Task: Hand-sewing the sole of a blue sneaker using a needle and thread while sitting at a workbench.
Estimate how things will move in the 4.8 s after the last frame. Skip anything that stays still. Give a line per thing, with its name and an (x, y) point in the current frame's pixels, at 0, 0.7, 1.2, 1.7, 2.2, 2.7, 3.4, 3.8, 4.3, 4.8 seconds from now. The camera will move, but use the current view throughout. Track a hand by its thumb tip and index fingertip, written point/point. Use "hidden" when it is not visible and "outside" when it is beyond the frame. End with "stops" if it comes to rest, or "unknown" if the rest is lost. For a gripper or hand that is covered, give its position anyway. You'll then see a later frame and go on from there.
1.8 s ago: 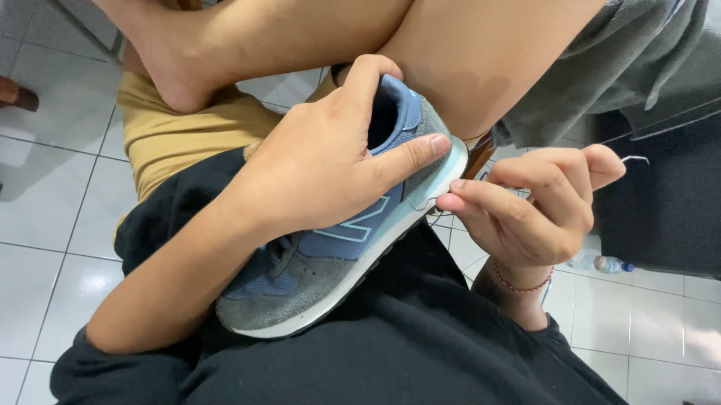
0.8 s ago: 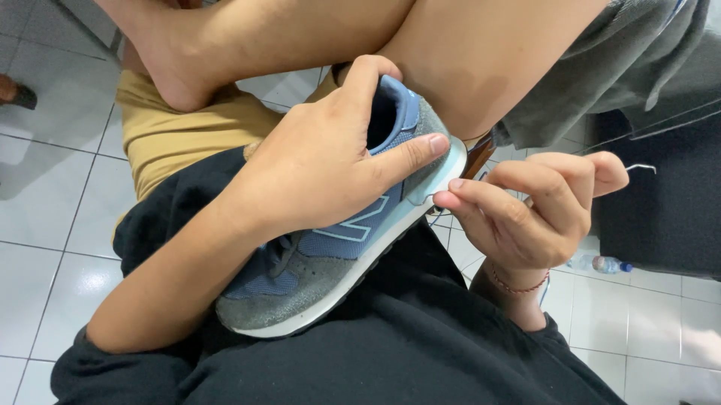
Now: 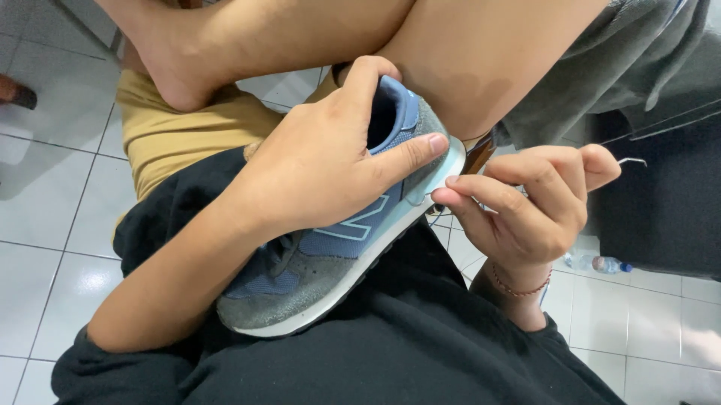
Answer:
thin metal hooked needle tool: (527, 178) (527, 177) (531, 179) (532, 180) (534, 187) (529, 180) (536, 191) (528, 176) stops
right hand: (437, 186)/(457, 184) (435, 185)/(455, 181) (439, 189)/(455, 183) (438, 187)/(458, 183) (438, 194)/(459, 191) (438, 191)/(460, 185) (438, 204)/(460, 193) (444, 193)/(459, 181) (435, 184)/(457, 182) (438, 185)/(457, 186)

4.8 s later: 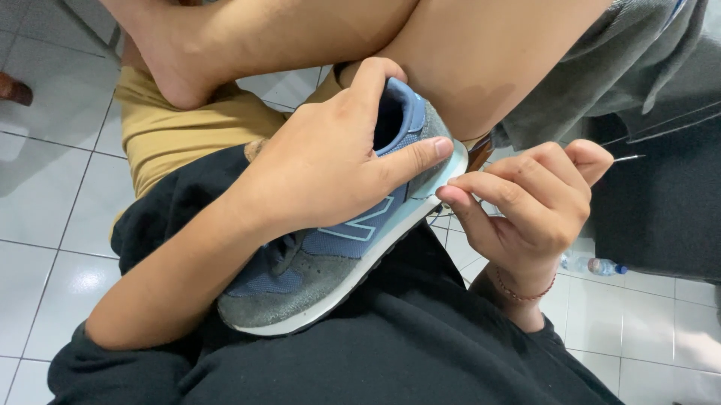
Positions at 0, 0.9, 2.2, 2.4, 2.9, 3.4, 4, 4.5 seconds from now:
right hand: (438, 184)/(456, 186) (441, 181)/(459, 183) (440, 180)/(457, 183) (440, 180)/(455, 183) (442, 175)/(461, 178) (449, 175)/(470, 174) (450, 180)/(470, 176) (451, 173)/(470, 169)

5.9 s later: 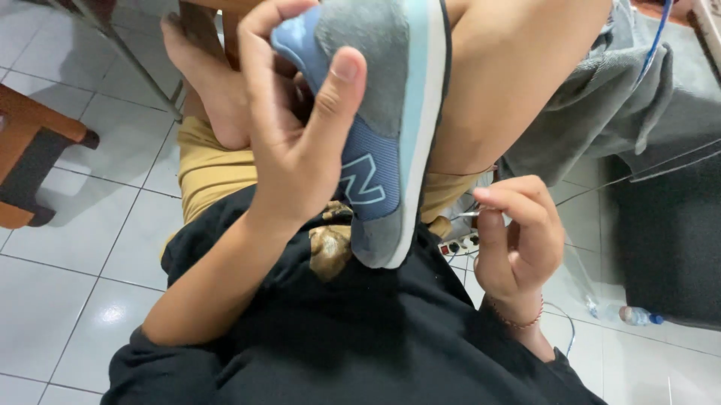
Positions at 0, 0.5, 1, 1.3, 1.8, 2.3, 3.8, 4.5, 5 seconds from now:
blue and gray sneaker: (372, 129) (425, 138) (438, 130) (440, 124) (440, 122) (440, 125) (448, 126) stops
thin metal hooked needle tool: (478, 213) (467, 282) (469, 256) (507, 200) (512, 168) (508, 167) stops
left hand: (349, 58)/(314, 19) (421, 116)/(370, 17) (451, 135)/(405, 58) (454, 128)/(412, 49) (456, 136)/(403, 52) (457, 140)/(404, 55) (462, 140)/(412, 52) (460, 141)/(408, 58) (461, 143)/(409, 58)
right hand: (493, 203)/(482, 195) (428, 257)/(450, 242) (457, 272)/(435, 229) (515, 195)/(506, 186) (516, 172)/(511, 165) (514, 168)/(505, 163) stops

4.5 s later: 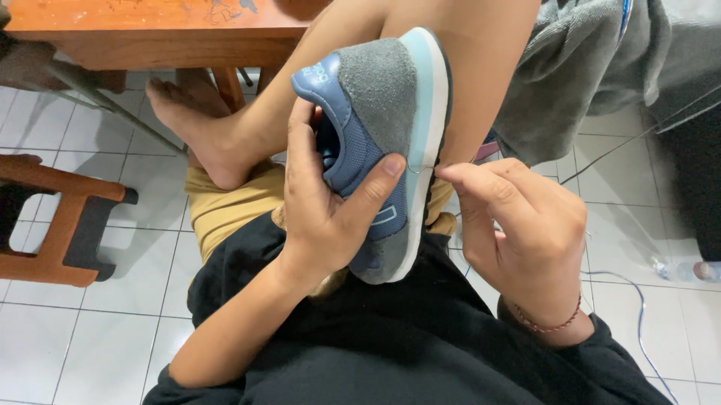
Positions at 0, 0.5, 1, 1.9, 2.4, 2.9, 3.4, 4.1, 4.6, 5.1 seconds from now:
blue and gray sneaker: (377, 149) (378, 149) (377, 149) (378, 148) (378, 149) (379, 151) (378, 150) (380, 152) (269, 153) (229, 232)
thin metal hooked needle tool: (451, 173) (452, 169) (451, 173) (456, 166) (451, 169) (451, 174) (451, 171) (452, 172) (468, 178) (252, 107)
left hand: (392, 160)/(324, 88) (393, 162)/(326, 88) (393, 161)/(324, 89) (393, 160)/(323, 86) (393, 159)/(322, 88) (393, 161)/(323, 89) (393, 161)/(324, 89) (395, 161)/(324, 81) (264, 136)/(223, 73) (223, 201)/(186, 152)
right hand: (467, 171)/(447, 170) (464, 171)/(450, 167) (464, 172)/(447, 169) (474, 168)/(451, 163) (469, 171)/(444, 165) (471, 170)/(441, 167) (468, 174)/(444, 171) (474, 172)/(445, 168) (473, 172)/(455, 158) (246, 119)/(240, 112)

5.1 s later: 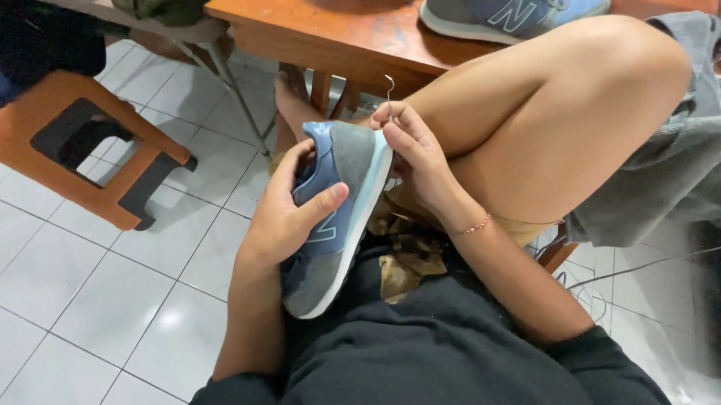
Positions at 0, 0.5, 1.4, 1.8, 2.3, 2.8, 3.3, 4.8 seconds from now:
blue and gray sneaker: (335, 214) (350, 235) (341, 254) (341, 259) (334, 269) (330, 268) (365, 229) (364, 230)
thin metal hooked needle tool: (392, 118) (407, 146) (418, 171) (420, 176) (413, 178) (407, 182) (439, 142) (436, 143)
left hand: (353, 185)/(320, 138) (297, 185)/(334, 149) (296, 241)/(319, 222) (340, 240)/(333, 178) (334, 259)/(327, 234) (317, 323)/(310, 270) (347, 198)/(325, 216) (378, 227)/(343, 192)
right hand: (387, 126)/(376, 119) (412, 189)/(387, 147) (406, 201)/(394, 167) (402, 208)/(393, 172) (403, 216)/(391, 185) (393, 213)/(383, 193) (427, 190)/(417, 131) (422, 202)/(413, 140)

